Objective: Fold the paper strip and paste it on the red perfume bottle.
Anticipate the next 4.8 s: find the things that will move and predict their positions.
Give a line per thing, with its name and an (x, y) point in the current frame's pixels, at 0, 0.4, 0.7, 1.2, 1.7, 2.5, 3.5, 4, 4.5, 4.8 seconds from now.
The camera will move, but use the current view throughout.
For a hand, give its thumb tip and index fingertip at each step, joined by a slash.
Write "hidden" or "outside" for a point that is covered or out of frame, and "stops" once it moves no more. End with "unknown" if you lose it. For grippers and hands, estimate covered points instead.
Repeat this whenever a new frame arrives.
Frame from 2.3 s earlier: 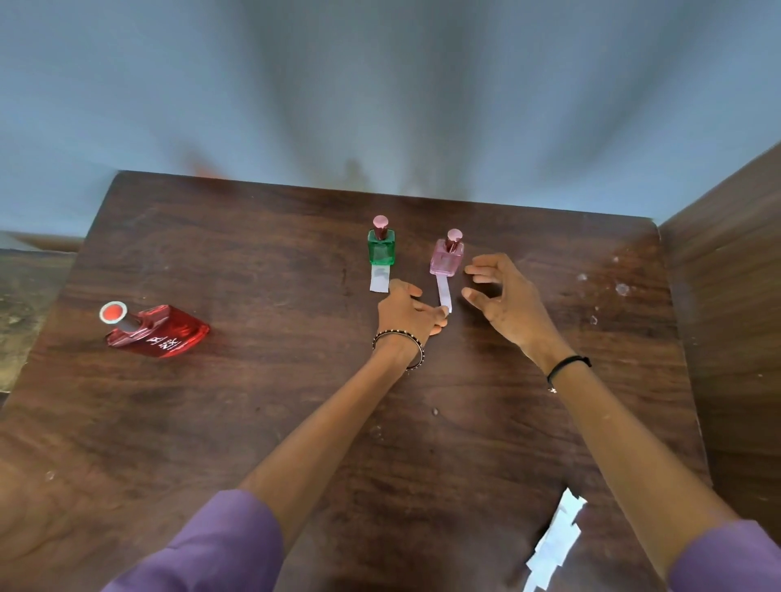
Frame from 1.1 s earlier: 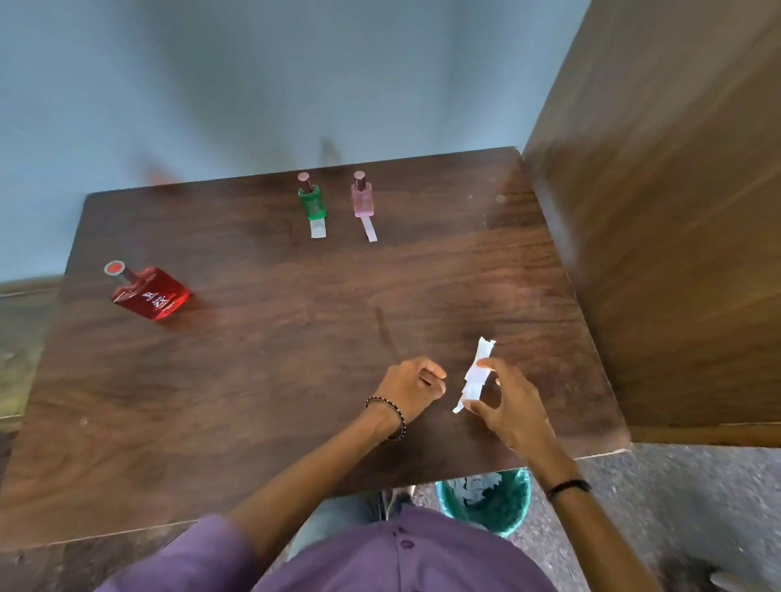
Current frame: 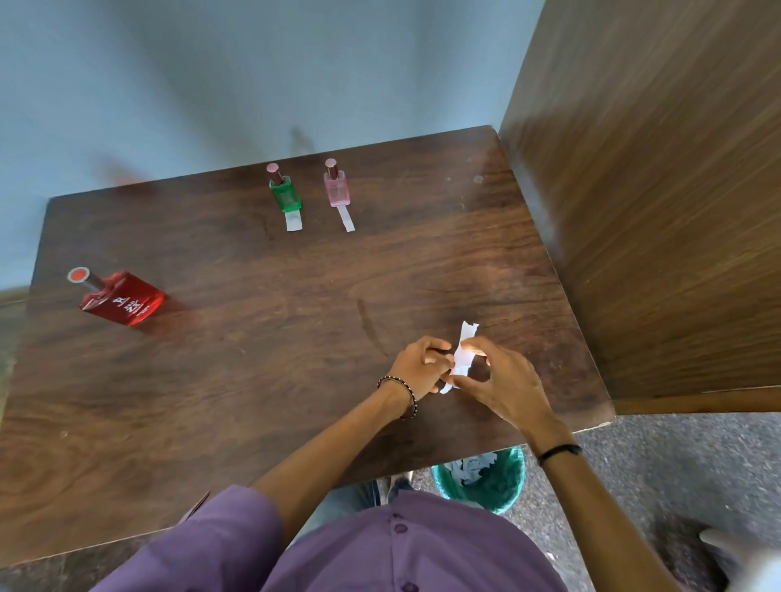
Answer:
red perfume bottle: (124, 299) (124, 299) (124, 299) (124, 299) (124, 299) (124, 299) (123, 299) (238, 318) (322, 346) (343, 360)
silver perfume cap with red top: (84, 278) (84, 278) (84, 278) (84, 278) (84, 278) (84, 278) (86, 279) (195, 274) (287, 299) (297, 318)
narrow white paper strip: hidden (476, 365) (484, 354) (486, 353) (490, 341) (328, 326) (212, 333) (239, 356) (287, 353) (300, 344)
left hand: (446, 361)/(447, 349) (448, 364)/(448, 347) (448, 365)/(452, 354) (451, 368)/(454, 357) (445, 362)/(462, 345) (317, 312)/(330, 317) (201, 325)/(207, 322) (232, 341)/(232, 341) (281, 325)/(290, 320) (290, 304)/(311, 312)
right hand: (449, 379)/(461, 349) (466, 366)/(463, 347) (476, 356)/(474, 353) (476, 351)/(476, 353) (491, 337)/(493, 339) (355, 338)/(347, 335) (109, 317)/(112, 292) (205, 321)/(220, 303) (290, 348)/(300, 319) (312, 360)/(313, 340)

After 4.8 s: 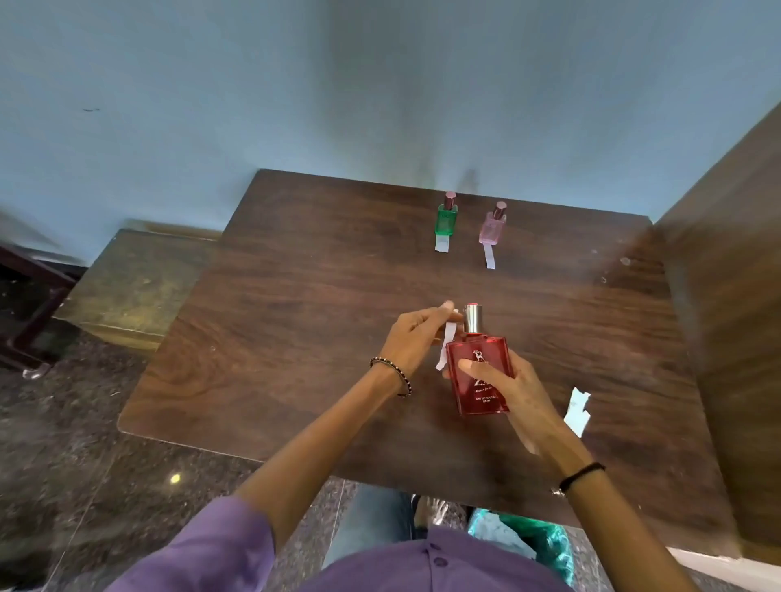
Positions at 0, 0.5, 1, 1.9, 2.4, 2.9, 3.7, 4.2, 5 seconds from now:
red perfume bottle: (481, 373) (494, 381) (504, 365) (535, 348) (530, 347) (536, 347) (579, 362) (568, 362) (556, 336)
silver perfume cap with red top: (473, 317) (486, 326) (495, 312) (500, 300) (516, 298) (525, 296) (540, 302) (551, 304) (543, 289)
narrow white paper strip: (447, 344) (459, 366) (474, 349) (501, 320) (517, 318) (525, 317) (542, 321) hidden hidden
left hand: (454, 307)/(463, 321) (496, 316)/(491, 341) (506, 299)/(491, 333) (506, 279)/(494, 303) (519, 277)/(511, 299) (528, 277)/(519, 298) (542, 281)/(539, 303) (550, 284)/(545, 308) (548, 289)/(535, 312)
right hand: (462, 361)/(461, 345) (471, 369)/(480, 350) (483, 356)/(492, 341) (512, 352)/(520, 303) (504, 346)/(526, 299) (511, 345)/(537, 300) (552, 352)/(572, 343) (561, 327)/(544, 346) (548, 307)/(542, 325)

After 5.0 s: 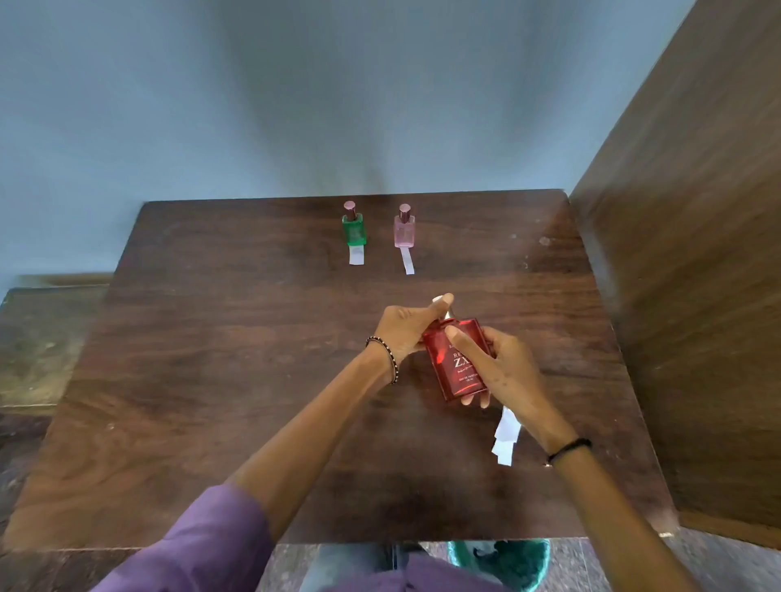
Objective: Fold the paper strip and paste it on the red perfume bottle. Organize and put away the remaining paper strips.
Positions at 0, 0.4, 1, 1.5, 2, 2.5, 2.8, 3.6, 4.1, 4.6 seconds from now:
red perfume bottle: (460, 359) (477, 317) (484, 228) (469, 213) (465, 215) (464, 216) (466, 218) stops
silver perfume cap with red top: (443, 306) (471, 268) (494, 186) (480, 183) (474, 186) (475, 191) stops
narrow white paper strip: hidden (445, 309) (463, 271) (462, 269) stops
left hand: (455, 300)/(448, 325) (441, 288)/(446, 292) (458, 267)/(450, 255) (456, 253)/(463, 248) (460, 255)/(452, 243) (463, 241)/(456, 249) (468, 272)/(456, 260) (477, 362)/(475, 354) (488, 421)/(502, 376) (473, 405)/(511, 387)
right hand: (451, 326)/(451, 343) (473, 296)/(471, 302) (479, 220)/(490, 217) (468, 215)/(474, 205) (464, 220)/(468, 207) (466, 223)/(469, 205) (468, 230)/(479, 212) (488, 355)/(497, 330) (521, 442)/(537, 414) (502, 452)/(513, 429)

